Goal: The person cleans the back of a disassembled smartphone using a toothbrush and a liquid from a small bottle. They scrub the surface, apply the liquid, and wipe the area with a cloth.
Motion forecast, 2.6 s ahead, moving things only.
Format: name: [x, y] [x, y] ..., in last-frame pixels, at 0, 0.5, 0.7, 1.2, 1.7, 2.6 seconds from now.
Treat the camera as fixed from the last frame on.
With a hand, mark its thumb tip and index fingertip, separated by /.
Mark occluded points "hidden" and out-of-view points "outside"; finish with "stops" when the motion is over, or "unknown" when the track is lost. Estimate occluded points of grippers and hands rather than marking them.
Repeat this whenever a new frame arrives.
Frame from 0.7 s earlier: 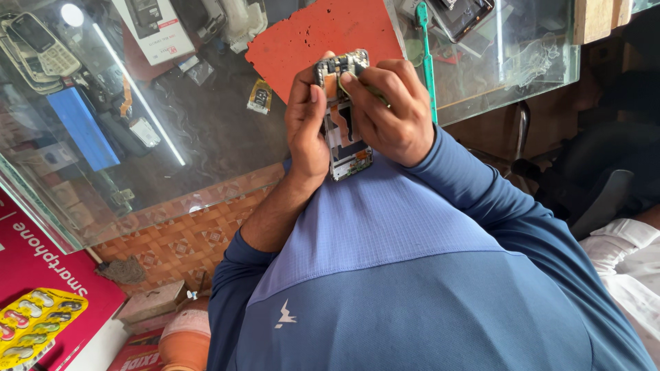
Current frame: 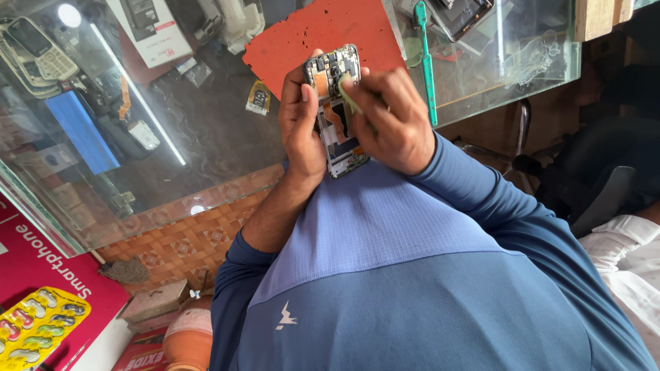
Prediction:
disassembled smartphone: [339, 111] [342, 111] [339, 113] [339, 110] [331, 106] [322, 85]
light green cloth: [349, 92] [359, 94] [352, 89] [364, 85] [349, 84] outside
left hand: [304, 88]/[320, 59] [305, 83]/[322, 56] [305, 86]/[319, 61] [307, 82]/[320, 56] [297, 83]/[308, 50] [288, 51]/[271, 30]
right hand: [363, 104]/[347, 78] [356, 109]/[342, 81] [362, 103]/[350, 73] [357, 101]/[344, 66] [363, 103]/[348, 78] [528, 15]/[533, 4]

